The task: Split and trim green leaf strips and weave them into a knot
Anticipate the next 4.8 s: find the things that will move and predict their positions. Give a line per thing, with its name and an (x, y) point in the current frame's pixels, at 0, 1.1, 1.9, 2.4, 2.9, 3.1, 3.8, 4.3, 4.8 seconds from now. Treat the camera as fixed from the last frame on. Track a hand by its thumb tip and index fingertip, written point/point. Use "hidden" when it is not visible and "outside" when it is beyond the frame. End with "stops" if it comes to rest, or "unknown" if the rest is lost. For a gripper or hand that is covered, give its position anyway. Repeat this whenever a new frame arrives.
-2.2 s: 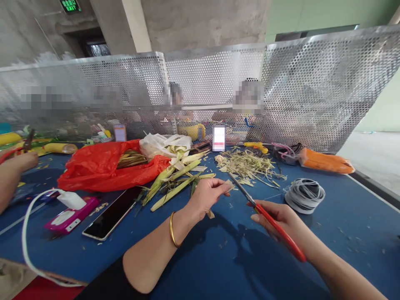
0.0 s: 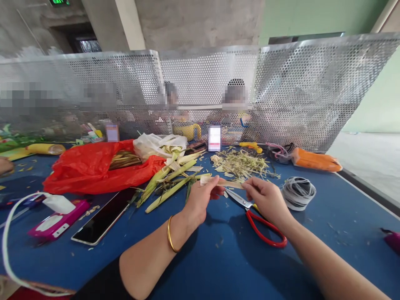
scissors with red and yellow handles: (251, 209) (251, 209) (250, 206) (254, 202) (251, 205) (256, 201) (255, 204) (255, 199) (250, 209)
pale green leaf strip: (222, 183) (229, 209) (217, 196) (211, 191) (215, 199) (213, 198) (207, 190) (212, 196) (225, 217)
left hand: (221, 176)/(224, 182) (233, 203)/(236, 208) (226, 186)/(229, 194) (221, 180)/(222, 187) (227, 189)/(229, 196) (226, 183)/(226, 192) (216, 172)/(217, 184) (223, 176)/(223, 191) (246, 201)/(231, 210)
right hand: (242, 184)/(246, 196) (242, 189)/(249, 200) (260, 214)/(250, 200) (246, 213)/(245, 197) (242, 211)/(243, 210) (245, 205)/(247, 202) (251, 211)/(247, 209) (253, 201)/(251, 195) (243, 199)/(240, 198)

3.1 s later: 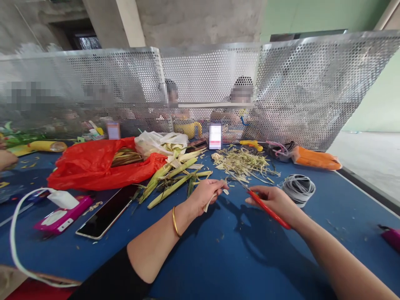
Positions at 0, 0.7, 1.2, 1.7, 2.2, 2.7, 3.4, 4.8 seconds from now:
scissors with red and yellow handles: (256, 197) (256, 200) (256, 196) (250, 205) stops
pale green leaf strip: (214, 195) (208, 187) (213, 193) (226, 213) (240, 194) (237, 197) (231, 189) (224, 189)
left hand: (227, 180)/(227, 189) (217, 169)/(218, 181) (224, 173)/(224, 188) (247, 198)/(232, 206) (240, 193)/(234, 200) (234, 190)/(230, 196) (222, 172)/(217, 183) (241, 193)/(237, 197)
right hand: (245, 202)/(247, 199) (251, 207)/(247, 206) (253, 197)/(252, 192) (244, 195)/(241, 195) (250, 190)/(247, 187) (248, 199)/(247, 203) (244, 200)/(246, 204) (241, 204)/(239, 198)

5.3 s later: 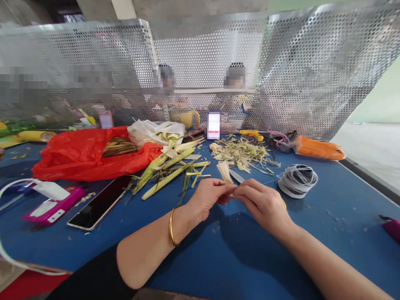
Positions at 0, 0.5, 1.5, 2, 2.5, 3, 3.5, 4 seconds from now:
pale green leaf strip: (226, 177) (235, 177) (237, 180) (232, 178) (230, 178) (232, 176) (234, 177) (241, 179)
left hand: (238, 185)/(232, 192) (240, 187)/(238, 190) (243, 194)/(238, 190) (240, 189)/(236, 191) (241, 189)/(235, 190) (241, 187)/(236, 189) (242, 187)/(239, 189) (246, 194)/(242, 191)
right hand: (238, 194)/(232, 197) (238, 190)/(241, 197) (234, 189)/(241, 191) (236, 194)/(242, 200) (239, 193)/(233, 195) (238, 190)/(239, 197) (238, 190)/(243, 194) (237, 191)/(241, 197)

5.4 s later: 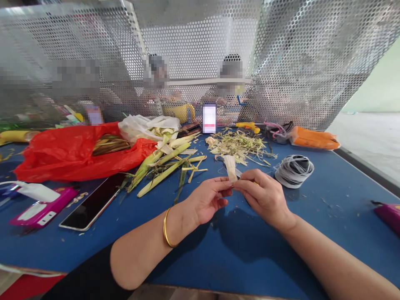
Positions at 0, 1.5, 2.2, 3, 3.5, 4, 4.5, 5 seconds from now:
pale green leaf strip: (231, 170) (231, 169) (230, 169) (230, 171) (234, 173) (234, 173) (234, 176) (238, 175)
right hand: (241, 184)/(233, 185) (236, 181)/(237, 175) (238, 182)/(237, 181) (239, 181)/(236, 185) (239, 181)/(240, 185) (237, 181)/(238, 181) (239, 181)/(239, 185) (236, 181)/(241, 185)

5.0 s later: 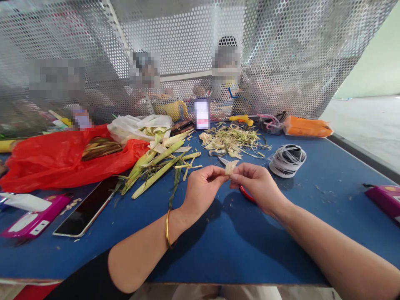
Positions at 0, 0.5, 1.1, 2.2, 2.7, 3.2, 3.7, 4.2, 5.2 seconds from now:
pale green leaf strip: (231, 169) (223, 165) (226, 167) (222, 167) (225, 167) (228, 169) (225, 169) (223, 169) (228, 171)
right hand: (228, 175)/(234, 179) (230, 177)/(231, 178) (231, 173)/(234, 176) (233, 176)/(228, 176) (231, 176)/(229, 178) (232, 174)/(235, 177) (233, 175)/(232, 170) (234, 176)/(227, 176) (233, 174)/(235, 175)

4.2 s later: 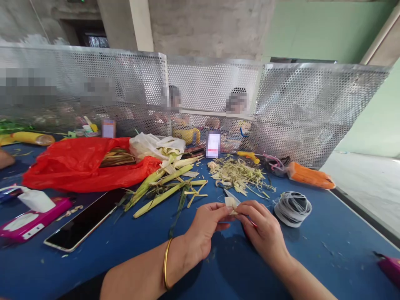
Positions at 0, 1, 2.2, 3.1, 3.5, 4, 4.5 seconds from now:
pale green leaf strip: (231, 204) (236, 208) (236, 210) (234, 210) (232, 208) (237, 220) (238, 215)
left hand: (236, 208)/(233, 209) (241, 209)/(238, 212) (242, 212)/(241, 211) (241, 213)/(237, 210) (238, 210)/(236, 211) (244, 223)/(243, 223) (244, 219)/(242, 217)

